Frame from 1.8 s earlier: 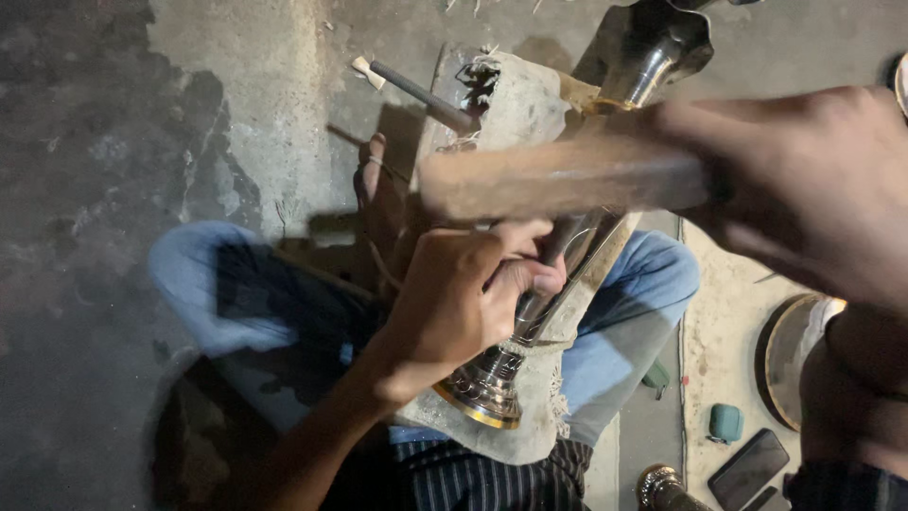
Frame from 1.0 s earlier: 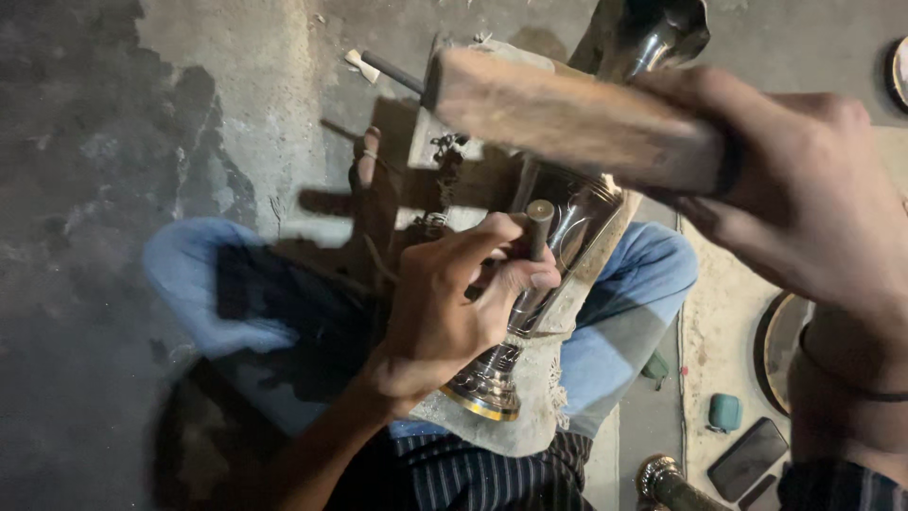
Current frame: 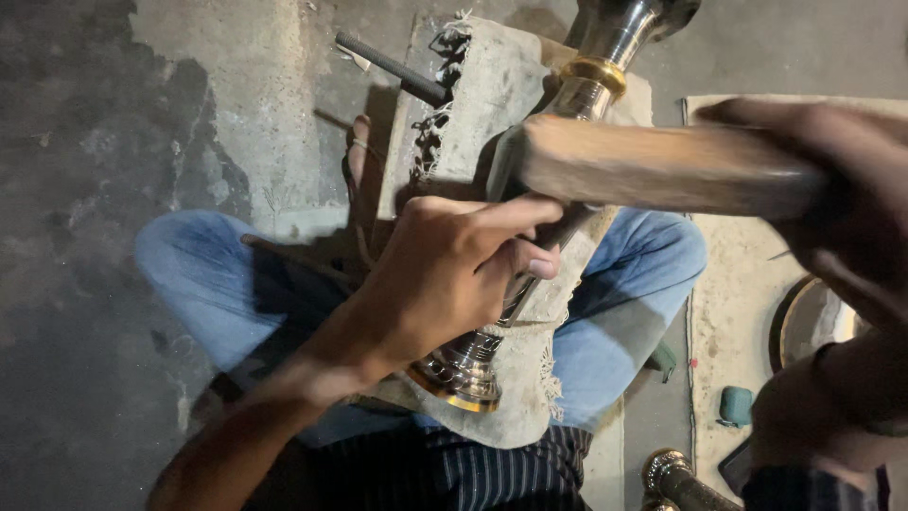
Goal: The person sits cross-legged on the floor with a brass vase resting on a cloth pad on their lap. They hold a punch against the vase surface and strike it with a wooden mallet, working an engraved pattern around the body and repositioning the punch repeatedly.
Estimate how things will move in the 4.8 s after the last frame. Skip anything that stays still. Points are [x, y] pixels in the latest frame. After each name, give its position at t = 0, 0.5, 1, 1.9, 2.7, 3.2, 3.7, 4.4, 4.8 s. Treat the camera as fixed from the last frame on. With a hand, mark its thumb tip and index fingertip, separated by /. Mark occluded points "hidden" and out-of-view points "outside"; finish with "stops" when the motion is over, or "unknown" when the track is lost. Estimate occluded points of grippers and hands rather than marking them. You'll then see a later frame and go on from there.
wooden mallet: [695, 170] [827, 246] [722, 300] [684, 393] [725, 348] [759, 380] [733, 350] [752, 327] [759, 286]
metal engraving punch: [563, 229] [604, 247] [631, 295] [615, 351] [634, 331] [635, 342] [631, 337] [639, 276] [646, 289]
left hand: [531, 239]/[551, 212] [546, 255]/[620, 214] [544, 299]/[666, 283] [580, 344]/[621, 363] [576, 311]/[668, 336] [579, 342]/[666, 337] [572, 321]/[620, 322] [588, 255]/[666, 282] [579, 276]/[669, 269]
right hand: [737, 217]/[703, 120] [735, 264]/[802, 178] [673, 301]/[739, 299] [643, 342]/[707, 342] [631, 333]/[648, 333] [694, 333]/[761, 333] [684, 328]/[730, 323] [674, 319]/[717, 309] [670, 307]/[701, 285]

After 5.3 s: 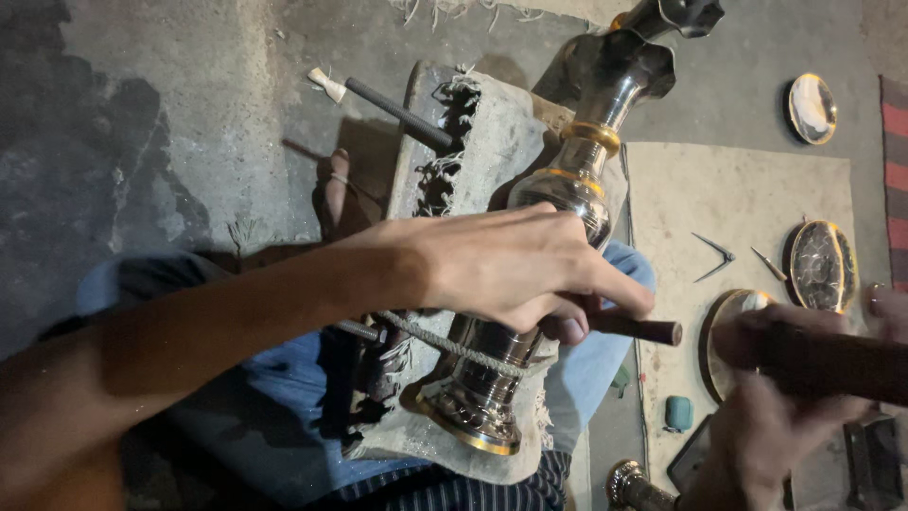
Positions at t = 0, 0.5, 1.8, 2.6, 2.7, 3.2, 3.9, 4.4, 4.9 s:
wooden mallet: [830, 362] [849, 389] [745, 306] [636, 181] [646, 132] [574, 23] [563, 103] [691, 267] [503, 131]
metal engraving punch: [624, 326] [618, 347] [606, 297] [537, 236] [525, 225] [475, 216] [418, 232] [474, 251] [467, 237]
left hand: [565, 321]/[636, 304] [555, 339]/[633, 336] [549, 291]/[625, 285] [531, 265]/[538, 250] [517, 256]/[532, 228] [498, 247]/[489, 237] [463, 251]/[442, 242] [507, 273]/[489, 267] [496, 256]/[485, 254]
right hand: [728, 349]/[825, 337] [723, 359]/[795, 325] [718, 317]/[762, 280] [672, 196]/[661, 120] [663, 158]/[645, 84] [600, 77]/[572, 45] [604, 134]/[568, 47] [632, 274]/[646, 264] [598, 142]/[536, 54]

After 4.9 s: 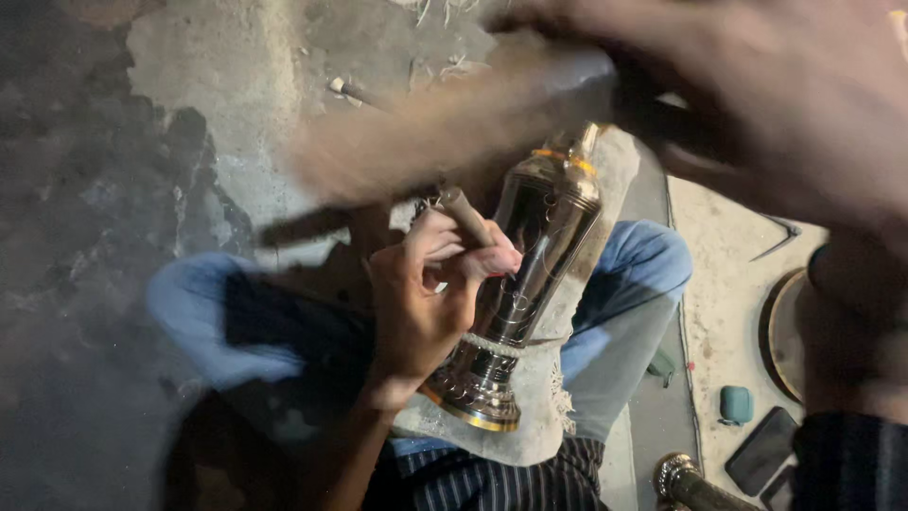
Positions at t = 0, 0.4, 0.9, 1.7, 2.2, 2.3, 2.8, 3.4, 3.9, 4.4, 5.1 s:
wooden mallet: [490, 116] [492, 114] [689, 78] [740, 213] [829, 264] [814, 238] [800, 180] [764, 119] [526, 128] [493, 131] [745, 141]
metal engraving punch: [472, 224] [488, 215] [530, 220] [565, 244] [592, 254] [592, 257] [573, 252] [534, 229] [489, 219] [461, 238] [562, 236]
left hand: [502, 242]/[491, 240] [509, 240]/[502, 237] [532, 243]/[515, 244] [544, 273]/[577, 219] [548, 269]/[597, 232] [550, 273]/[605, 241] [551, 271]/[567, 256] [529, 263]/[535, 244] [510, 252]/[503, 244] [491, 262]/[481, 255] [549, 269]/[563, 225]
right hand: [591, 116]/[513, 35] [605, 122]/[528, 35] [646, 150]/[623, 39] [668, 268]/[700, 234] [752, 298]/[787, 256] [737, 291]/[769, 245] [727, 200]/[747, 170] [680, 169]/[661, 95] [630, 139]/[579, 89] [608, 132]/[584, 65] [712, 225]/[766, 162]

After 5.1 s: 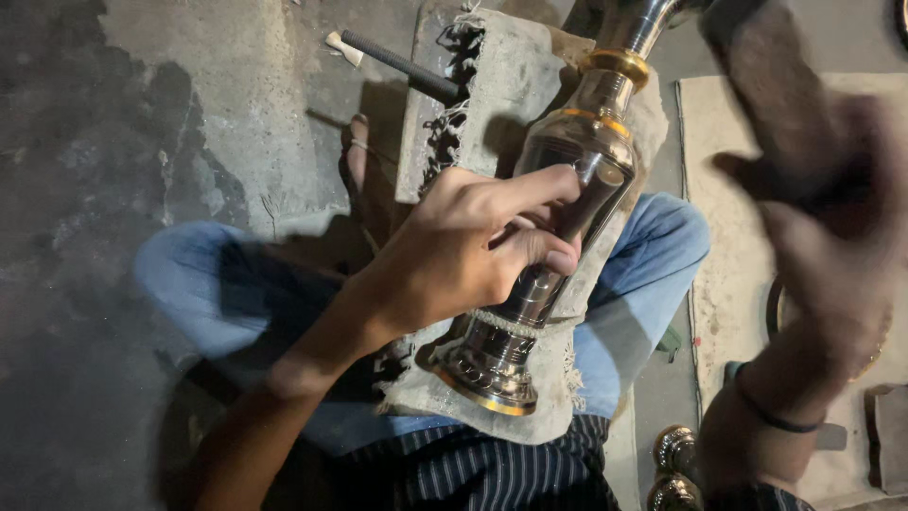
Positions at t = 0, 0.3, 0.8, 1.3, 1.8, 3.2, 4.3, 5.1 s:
wooden mallet: [780, 106] [808, 177] [863, 227] [846, 292] [863, 357] [802, 74] [596, 78] [762, 80]
metal engraving punch: [582, 209] [599, 234] [610, 242] [623, 274] [633, 309] [523, 179] [531, 180] [569, 194]
left hand: [566, 243]/[583, 197] [555, 249]/[578, 234] [572, 255]/[610, 228] [580, 276]/[641, 257] [578, 285]/[666, 291] [546, 210]/[533, 200] [530, 206]/[529, 207] [545, 224]/[554, 197]
right hand: [736, 198]/[802, 130] [723, 216]/[764, 131] [770, 273]/[807, 202] [739, 261]/[858, 216] [777, 285]/[853, 282] [704, 155]/[763, 90] [697, 118]/[658, 52] [704, 190]/[662, 84]

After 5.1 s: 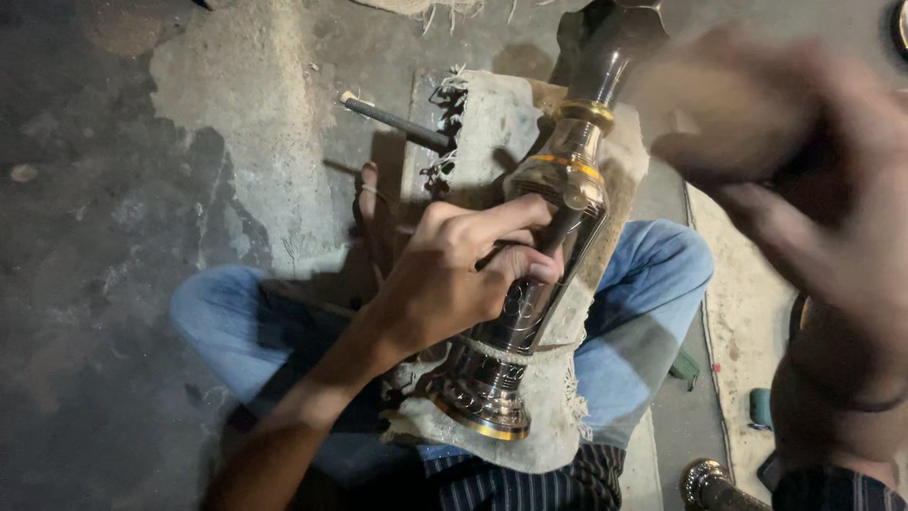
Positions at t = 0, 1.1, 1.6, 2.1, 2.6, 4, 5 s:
wooden mallet: [738, 114] [744, 280] [837, 345] [885, 359] [885, 345] [634, 352] [454, 495]
metal engraving punch: [560, 227] [528, 117] [670, 300] [670, 332] [651, 302] [444, 246] [345, 346]
dark brass vase with gold bands: [543, 234] [543, 234] [543, 234] [543, 234] [543, 234] [543, 234] [500, 279]
left hand: [539, 256]/[547, 230] [563, 190]/[565, 141] [612, 298]/[681, 289] [622, 318]/[676, 322] [577, 268]/[690, 277] [482, 277]/[480, 274] [381, 357]/[360, 340]
right hand: [697, 217]/[644, 122] [669, 316]/[701, 262] [710, 330]/[765, 301] [813, 340]/[859, 314] [821, 341]/[826, 341] [611, 350]/[629, 336] [483, 462]/[440, 446]

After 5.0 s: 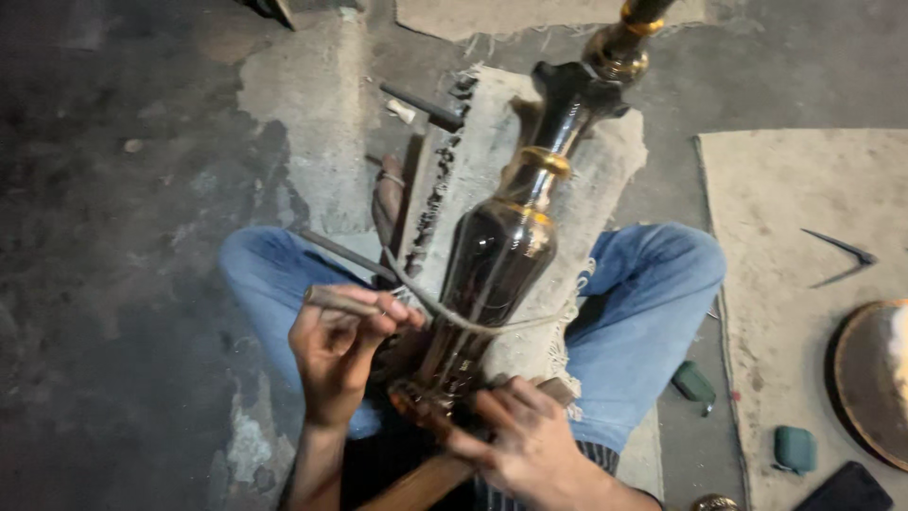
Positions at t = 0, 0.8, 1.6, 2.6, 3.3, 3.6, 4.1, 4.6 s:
wooden mallet: [440, 476] [688, 315] [760, 271] [750, 145] [674, 231] [729, 310] [731, 392] [714, 349]
metal engraving punch: [355, 305] [584, 252] [592, 260] [504, 247] [552, 239] [619, 291] [640, 195] [617, 324]
dark brass vase with gold bands: [499, 255] [511, 240] stops
left hand: [385, 320]/[369, 304] [574, 255]/[633, 237] [503, 247]/[604, 239] [494, 276]/[512, 235] [507, 235]/[575, 227] [553, 253]/[650, 265] [619, 238]/[694, 194] [588, 301]/[617, 323]
right hand: [475, 452]/[432, 422] [621, 315]/[626, 304] [700, 294]/[724, 221] [673, 198]/[634, 133] [697, 244]/[691, 167] [691, 312]/[752, 268] [649, 350]/[697, 340] [624, 355]/[663, 340]

